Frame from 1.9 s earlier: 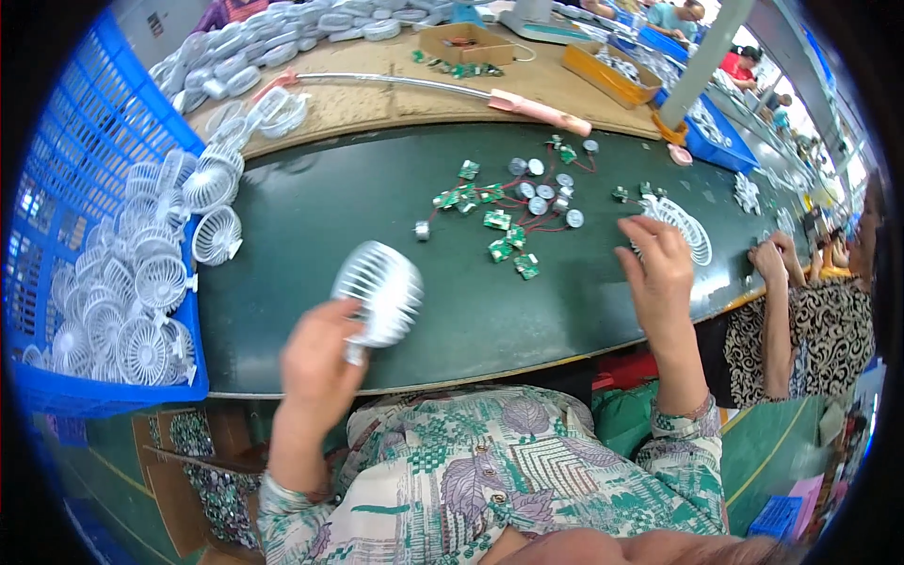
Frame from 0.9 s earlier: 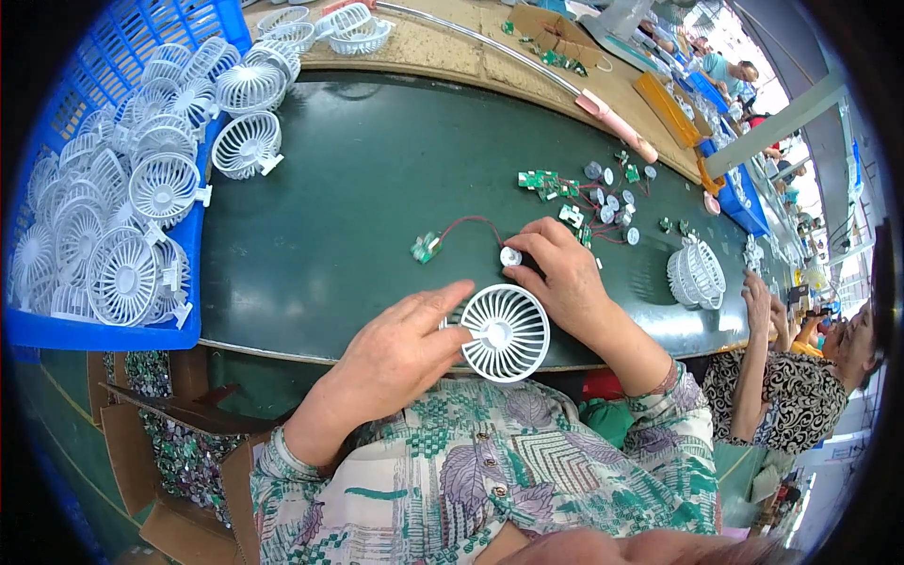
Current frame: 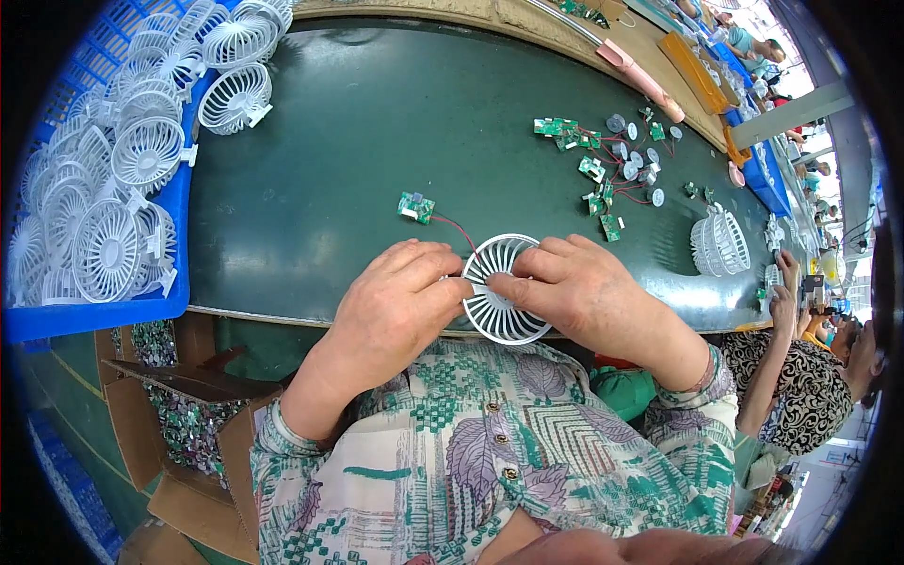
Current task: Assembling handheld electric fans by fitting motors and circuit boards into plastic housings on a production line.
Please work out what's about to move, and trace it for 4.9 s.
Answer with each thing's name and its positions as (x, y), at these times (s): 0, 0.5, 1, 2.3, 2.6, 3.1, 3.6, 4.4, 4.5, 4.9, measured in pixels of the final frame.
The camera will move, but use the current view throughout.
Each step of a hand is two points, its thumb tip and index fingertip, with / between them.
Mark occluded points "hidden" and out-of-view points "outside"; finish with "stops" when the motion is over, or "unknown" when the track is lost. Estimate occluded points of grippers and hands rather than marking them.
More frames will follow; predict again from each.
white round fan grille: (508, 288) (509, 288) (493, 280) (733, 233) stops
white round fan grille: (234, 97) (234, 97) (234, 97) (520, 245) (539, 237) (560, 285) (565, 299) stops
small motor wired to green circuit board: (503, 285) (500, 285) (469, 273) hidden hidden hidden hidden hidden hidden hidden
small motor wired to green circuit board: (675, 133) (675, 133) (675, 133) (675, 133) (676, 153) (682, 231) (603, 285) (588, 245) (577, 275) (559, 291)
left hand: (452, 310)/(461, 291) (452, 304)/(459, 288) (230, 146)/(211, 100) (478, 317)/(487, 291) (467, 279)/(480, 260) (482, 301)/(500, 285) (494, 314)/(513, 298) (502, 311)/(517, 294) stops
right hand: (535, 314)/(501, 287) (522, 351)/(499, 293) (482, 324)/(467, 283) (683, 169)/(679, 144) (666, 154)/(666, 143) (667, 233)/(677, 233) (577, 303)/(593, 276) (577, 273)/(581, 234) (568, 301)/(572, 267) (556, 320)/(562, 299)

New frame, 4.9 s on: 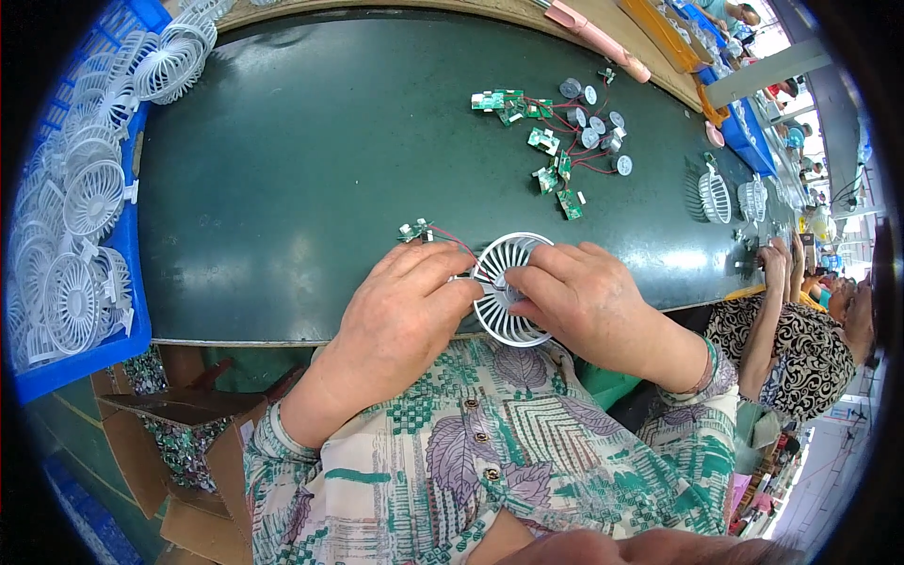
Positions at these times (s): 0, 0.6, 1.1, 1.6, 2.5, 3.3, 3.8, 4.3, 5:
white round fan grille: (518, 288) (519, 288) (575, 263) (705, 206) hidden (701, 211) stops
white round fan grille: hidden hidden (92, 194) (326, 162) (435, 257) (500, 301) (503, 302) (504, 293) (509, 287)
white round fan grille: hidden hidden hidden (282, 30) (308, 30) stops
small motor wired to green circuit board: (511, 287) (516, 293) (584, 268) hidden hidden hidden hidden hidden hidden
small motor wired to green circuit board: hidden hidden hidden hidden (676, 149) (568, 254) (566, 244) (496, 288) (502, 281)
left hand: (458, 308)/(474, 291) (392, 288)/(405, 270) (131, 218)/(114, 198) (314, 244)/(318, 209) (378, 303)/(393, 267) (427, 315)/(447, 300) (432, 318)/(453, 301) (441, 317)/(456, 297) (451, 309)/(460, 289)
right hand: (520, 313)/(523, 290) (519, 335)/(505, 299) (541, 323)/(558, 283) (665, 216)/(683, 190) (666, 152)/(678, 130) (559, 267)/(572, 244) (556, 257)/(570, 234) (522, 316)/(505, 290) (511, 344)/(498, 292)

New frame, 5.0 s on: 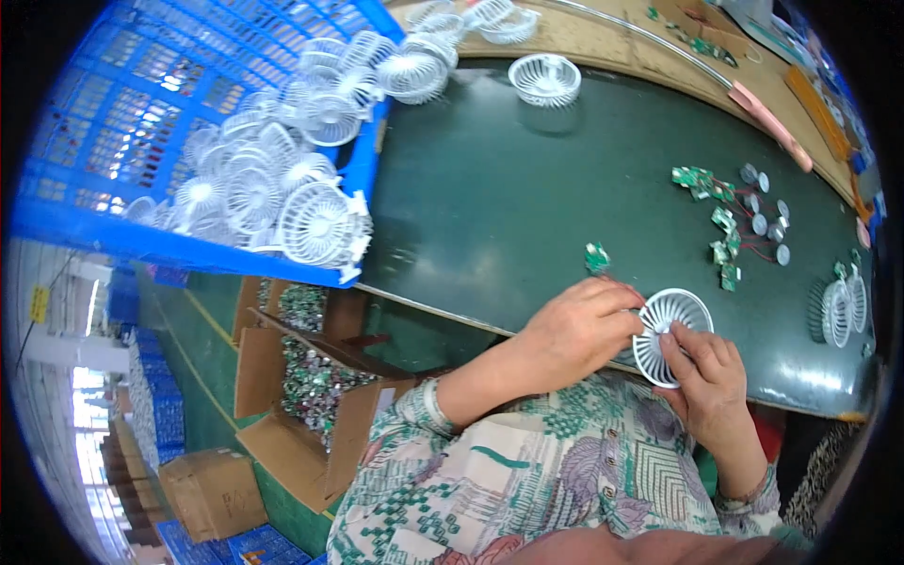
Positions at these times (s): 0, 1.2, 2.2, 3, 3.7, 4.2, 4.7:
white round fan grille: (674, 336) (838, 295) (841, 307) stops
white round fan grille: hidden (520, 156) (653, 270) (673, 284) (672, 337) (676, 337) (667, 340)
white round fan grille: hidden (503, 114) (561, 179) stops
white round fan grille: hidden (529, 100) (572, 105) stops
small motor wired to green circuit board: hidden hidden (748, 123) (823, 126) (717, 332) (724, 341) (660, 340)
left hand: (622, 344)/(636, 327) (489, 199)/(491, 182) (605, 319)/(635, 303) (600, 302)/(620, 279) (609, 341)/(628, 328) (606, 344)/(627, 331) (610, 351)/(630, 337)
right hand: (657, 392)/(663, 339) (817, 310)/(829, 296) (746, 130)/(746, 119) (817, 130)/(817, 112) (708, 356)/(717, 328) (705, 354)/(726, 332) (669, 366)/(662, 342)

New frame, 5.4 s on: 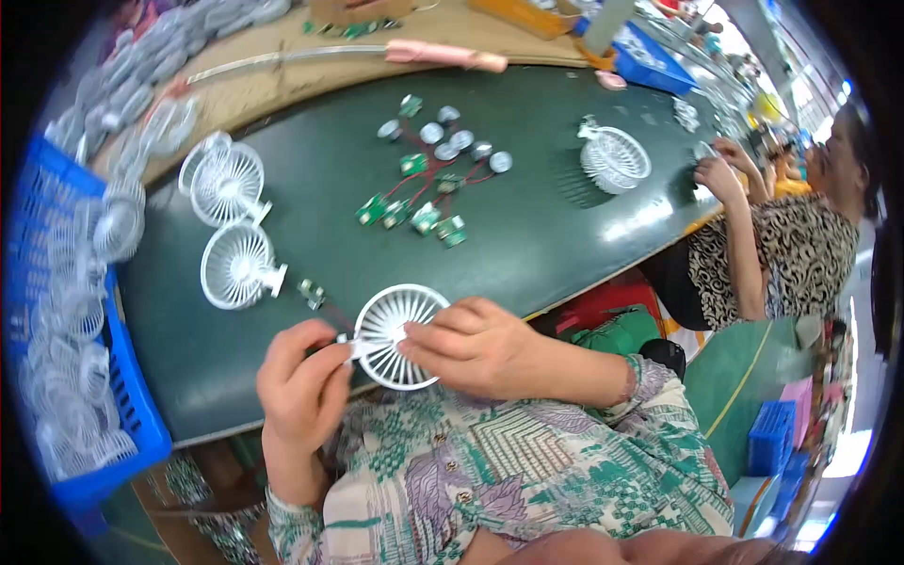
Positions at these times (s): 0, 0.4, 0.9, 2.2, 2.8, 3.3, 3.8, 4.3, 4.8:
white round fan grille: (404, 336) (542, 215) (616, 154) (576, 153) (576, 153) (576, 153) (576, 153) (576, 153) hidden
white round fan grille: (237, 264) (253, 275) (299, 293) (374, 323) (388, 345) (383, 345) (383, 342) (399, 340) (561, 190)
white round fan grille: (227, 184) (227, 184) (227, 184) (227, 184) (227, 184) (227, 184) (227, 184) (227, 184) (226, 203)
small motor wired to green circuit board: (403, 336) (515, 219) hidden hidden hidden hidden hidden hidden hidden
small motor wired to green circuit board: hidden hidden hidden (438, 133) (503, 270) (404, 339) (397, 337) (401, 337) (562, 192)
left hand: (339, 364)/(340, 343) (282, 328)/(268, 303) (340, 352)/(320, 329) (344, 352)/(340, 336) (354, 369)/(352, 354) (360, 368)/(356, 350) (360, 368)/(356, 355) (317, 358)/(310, 350) (241, 258)/(231, 234)
right hand: (446, 367)/(409, 343) (519, 272)/(518, 236) (609, 163)/(610, 137) (432, 152)/(429, 120) (503, 289)/(500, 258) (422, 355)/(406, 325) (417, 357)/(405, 339) (447, 368)/(395, 349) (551, 235)/(562, 197)

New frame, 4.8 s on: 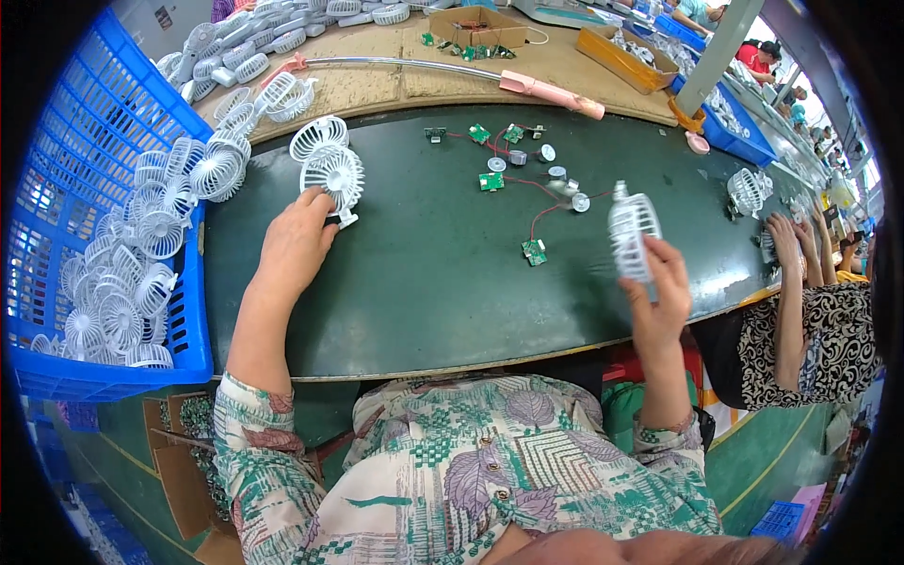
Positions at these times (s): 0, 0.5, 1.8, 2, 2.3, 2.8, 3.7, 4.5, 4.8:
white round fan grille: (634, 237) (677, 223) stops
white round fan grille: (332, 179) (414, 277) (478, 363) (478, 367) (474, 362) (466, 341) (472, 342) (467, 331) (478, 332)
white round fan grille: (216, 174) (216, 174) (216, 174) (216, 174) (216, 174) (216, 174) (216, 174) (227, 162) (264, 191)
white round fan grille: hidden hidden hidden hidden hidden hidden hidden (233, 152) (280, 198)
small motor wired to green circuit board: hidden (573, 187) (573, 187) (504, 290) (529, 291) (487, 345) (479, 343) (459, 331) (468, 332)
left hand: (333, 232)/(330, 208) (407, 333)/(398, 298) (435, 373)/(443, 358) (433, 374)/(442, 360) (431, 374)/(437, 359) (429, 361)/(433, 346) (432, 362)/(435, 347) (236, 181)/(207, 155) (275, 208)/(248, 167)
right hand: (618, 278)/(635, 245) (581, 193)/(575, 168) (516, 308)/(508, 277) (496, 309)/(493, 284) (515, 295)/(520, 277) (490, 364)/(478, 335) (489, 400)/(469, 348) (473, 380)/(459, 345) (473, 388)/(468, 355)

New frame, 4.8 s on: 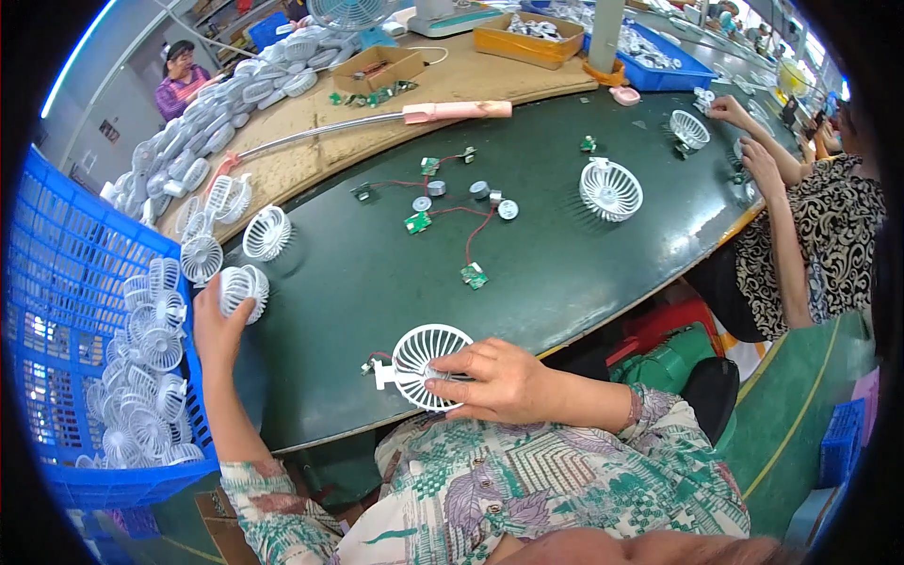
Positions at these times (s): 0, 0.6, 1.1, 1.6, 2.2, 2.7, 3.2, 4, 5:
white round fan grille: (434, 367) (624, 176) stops
white round fan grille: (234, 292) (353, 349) (373, 354) (389, 361) (427, 366) (421, 367) (421, 365) (468, 309) (575, 179)
white round fan grille: (251, 292) (252, 295) (252, 295) (252, 295) (252, 295) (252, 295) (252, 295) (251, 296) (347, 332)
small motor wired to green circuit board: (496, 196) (496, 196) (500, 197) (536, 261) (453, 350) (437, 363) (431, 361) (470, 311) hidden
small motor wired to green circuit board: (507, 209) (507, 209) (507, 209) (507, 209) (507, 209) (507, 209) (507, 209) (507, 209) (496, 241)
left hand: (248, 304)/(216, 274) (378, 378)/(331, 322) (334, 372)/(347, 327) (347, 370)/(348, 353) (398, 366)/(397, 361) (400, 367)/(397, 362) (398, 364)/(395, 359) (267, 323)/(255, 315) (337, 376)/(329, 357)
right hand: (454, 416)/(433, 389) (620, 202)/(621, 176) (499, 205)/(498, 191) (528, 256)/(545, 248) (462, 369)/(462, 345) (462, 379)/(440, 360) (458, 377)/(436, 362) (495, 358)/(469, 327) (500, 251)/(512, 240)

